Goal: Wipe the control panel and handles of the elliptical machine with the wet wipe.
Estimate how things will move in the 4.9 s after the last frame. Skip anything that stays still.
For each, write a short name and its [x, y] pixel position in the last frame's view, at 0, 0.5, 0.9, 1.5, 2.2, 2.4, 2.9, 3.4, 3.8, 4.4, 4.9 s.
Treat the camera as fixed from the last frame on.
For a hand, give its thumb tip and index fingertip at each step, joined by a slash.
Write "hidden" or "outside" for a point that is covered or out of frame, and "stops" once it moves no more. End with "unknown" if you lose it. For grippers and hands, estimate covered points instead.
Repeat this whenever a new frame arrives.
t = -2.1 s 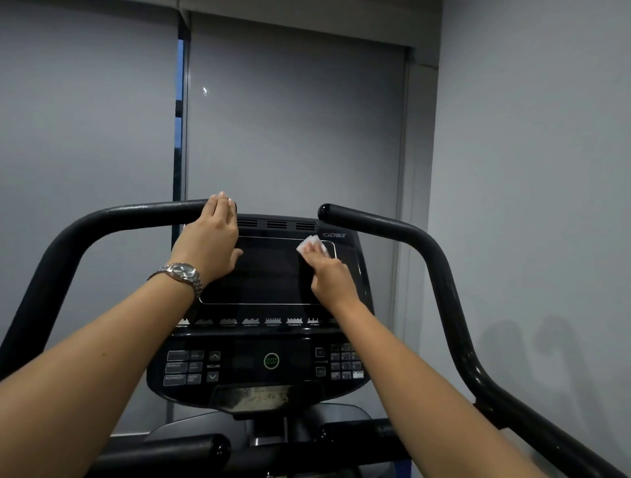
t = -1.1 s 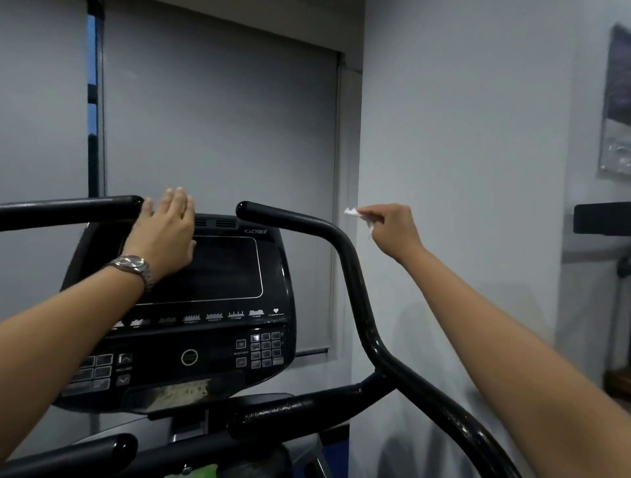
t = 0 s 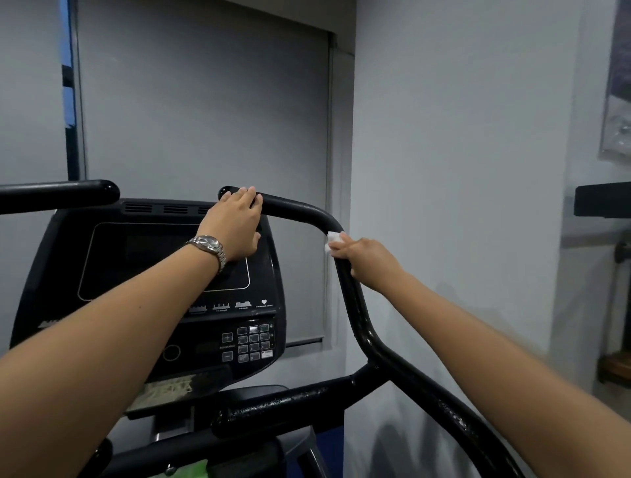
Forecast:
white wet wipe: [333, 242] [339, 247] [342, 248] [348, 280] [345, 275] [346, 281] [340, 278] [355, 297] [356, 301] [349, 282] [361, 301]
left hand: [262, 232]/[261, 190] [268, 233]/[261, 190] [269, 236]/[261, 190] [266, 238]/[259, 190] [263, 240]/[259, 191] [263, 241]/[259, 191] stops
right hand: [358, 261]/[331, 253] [356, 268]/[332, 252] [355, 264]/[334, 254] [365, 289]/[343, 284] [367, 293]/[336, 279] [380, 287]/[342, 290] [359, 284]/[339, 285] [371, 313]/[350, 316] [376, 316]/[349, 324] [359, 292]/[346, 289] [356, 298]/[363, 302]

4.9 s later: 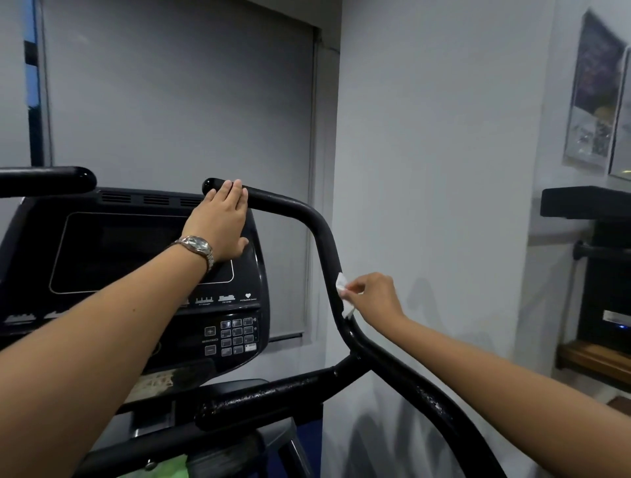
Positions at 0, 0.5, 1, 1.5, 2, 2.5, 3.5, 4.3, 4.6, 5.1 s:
white wet wipe: [344, 295] [361, 326] [342, 318] [336, 319] [341, 323] [309, 327] [312, 373] [301, 376] [305, 378] [267, 381]
left hand: [250, 239]/[245, 185] [253, 241]/[244, 185] [250, 241]/[243, 186] [245, 386]/[228, 355] [220, 422]/[219, 390] stops
right hand: [339, 292]/[346, 295] [357, 321]/[368, 333] [356, 316]/[355, 324] [348, 316]/[333, 326] [357, 331]/[340, 337] [316, 329]/[315, 325] [333, 388]/[315, 367] [325, 388]/[305, 366] [329, 399]/[307, 373] [292, 390]/[271, 370]

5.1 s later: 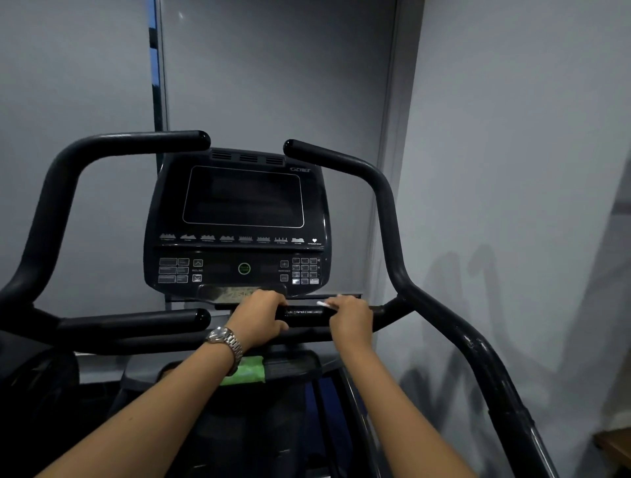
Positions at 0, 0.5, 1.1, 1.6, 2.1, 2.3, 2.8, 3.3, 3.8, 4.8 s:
white wet wipe: [325, 304] [296, 305] [310, 306] [277, 309] [364, 308] [362, 322] [350, 323] [377, 282] [397, 280] [422, 303]
left hand: [290, 323]/[288, 304] [287, 323]/[289, 307] [261, 314]/[284, 314] [273, 311]/[285, 297] [263, 309]/[283, 291] [291, 305]/[304, 281] [347, 308]/[345, 309] [379, 299]/[377, 299] [348, 313]/[349, 314] [345, 307]/[352, 304]
right hand: [344, 313]/[329, 296] [316, 320]/[296, 301] [326, 323]/[310, 301] [288, 330]/[278, 309] [368, 322]/[365, 307] [364, 323]/[365, 312] [372, 330]/[368, 332] [372, 282]/[371, 286] [418, 282]/[395, 285] [453, 299]/[417, 302]

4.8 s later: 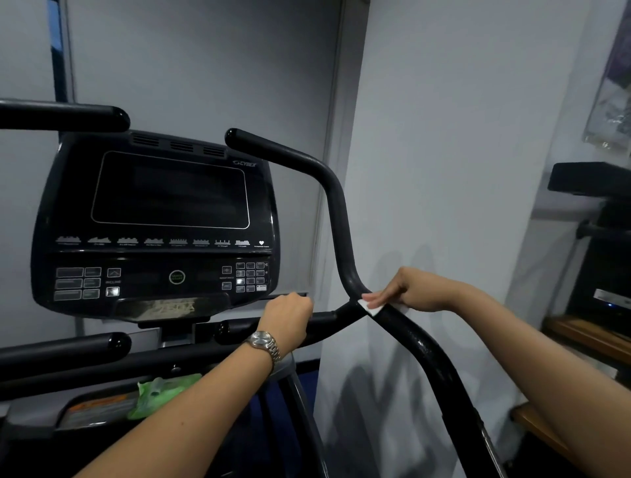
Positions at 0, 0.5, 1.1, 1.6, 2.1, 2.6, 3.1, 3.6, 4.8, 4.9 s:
white wet wipe: [375, 307] [370, 297] [372, 292] [380, 307] [386, 322] [385, 324] [379, 308] [379, 303] [413, 319] [413, 319]
left hand: [297, 316]/[304, 312] [302, 316]/[310, 312] [301, 317]/[309, 314] [304, 318]/[310, 315] [288, 320]/[298, 316] [267, 316]/[276, 316] [269, 316]/[280, 314] [269, 319]/[276, 317] [272, 324]/[274, 323] [273, 323]/[275, 321]
right hand: [404, 301]/[370, 307] [389, 300]/[365, 298] [376, 299]/[363, 294] [399, 305]/[374, 307] [413, 304]/[382, 324] [420, 308]/[385, 324] [403, 311]/[376, 312] [388, 308]/[374, 306] [412, 320]/[399, 316] [416, 324]/[402, 318]

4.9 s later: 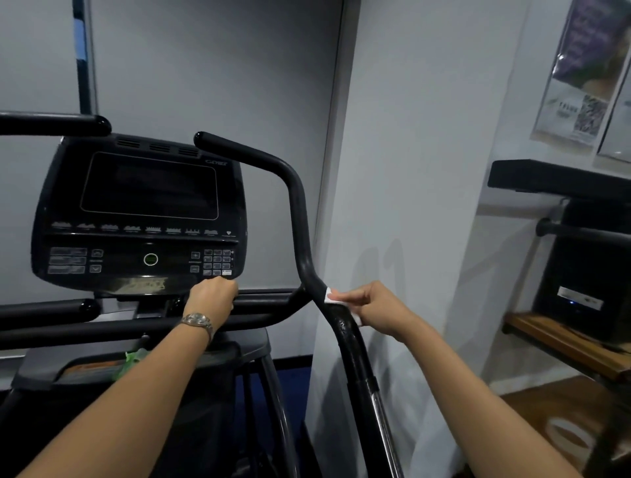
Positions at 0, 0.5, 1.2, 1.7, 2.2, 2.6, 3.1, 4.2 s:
white wet wipe: [336, 300] [335, 312] [320, 302] [319, 315] [333, 323] [341, 314] [350, 320] [355, 322]
left hand: [224, 300]/[227, 299] [248, 292]/[253, 287] [297, 283]/[322, 284] [293, 285]/[323, 283] [294, 286]/[322, 284] [302, 285]/[322, 284] stops
right hand: [338, 303]/[327, 298] [344, 319]/[334, 315] [322, 304]/[318, 308] [324, 312]/[323, 324] [330, 325]/[330, 334] [342, 320]/[339, 321] [356, 329]/[346, 322] [354, 320]/[343, 324]

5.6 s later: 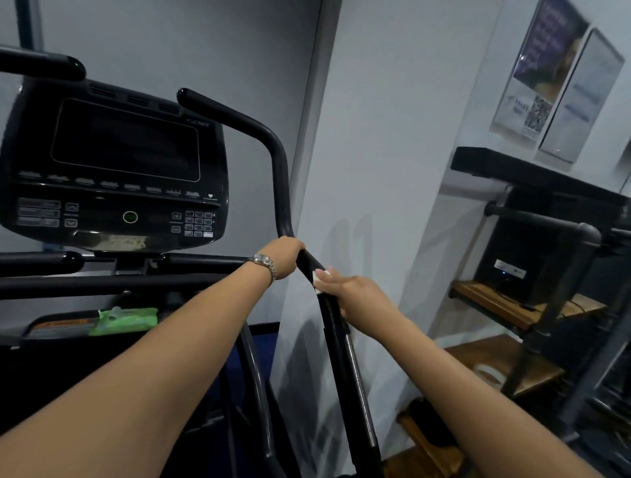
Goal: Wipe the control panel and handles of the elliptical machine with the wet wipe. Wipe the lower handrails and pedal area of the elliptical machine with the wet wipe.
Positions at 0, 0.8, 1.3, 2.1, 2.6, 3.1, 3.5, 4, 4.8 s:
white wet wipe: [318, 280] [330, 296] [334, 317] [341, 305] [352, 316] [379, 293] [354, 329] [338, 359] [344, 370]
left hand: [288, 256]/[300, 251] [288, 257]/[299, 254] [287, 255]/[298, 251] [288, 256]/[299, 250] [287, 255]/[300, 249] [343, 283]/[341, 280] [356, 317]/[355, 305] [336, 353]/[326, 354] [354, 373]/[350, 375]
right hand: [338, 297]/[318, 288] [347, 322]/[319, 322] [359, 323]/[332, 316] [348, 315]/[339, 302] [349, 309]/[339, 300] [388, 293]/[385, 277] [356, 322]/[351, 313] [350, 378]/[355, 354] [391, 436]/[396, 412]

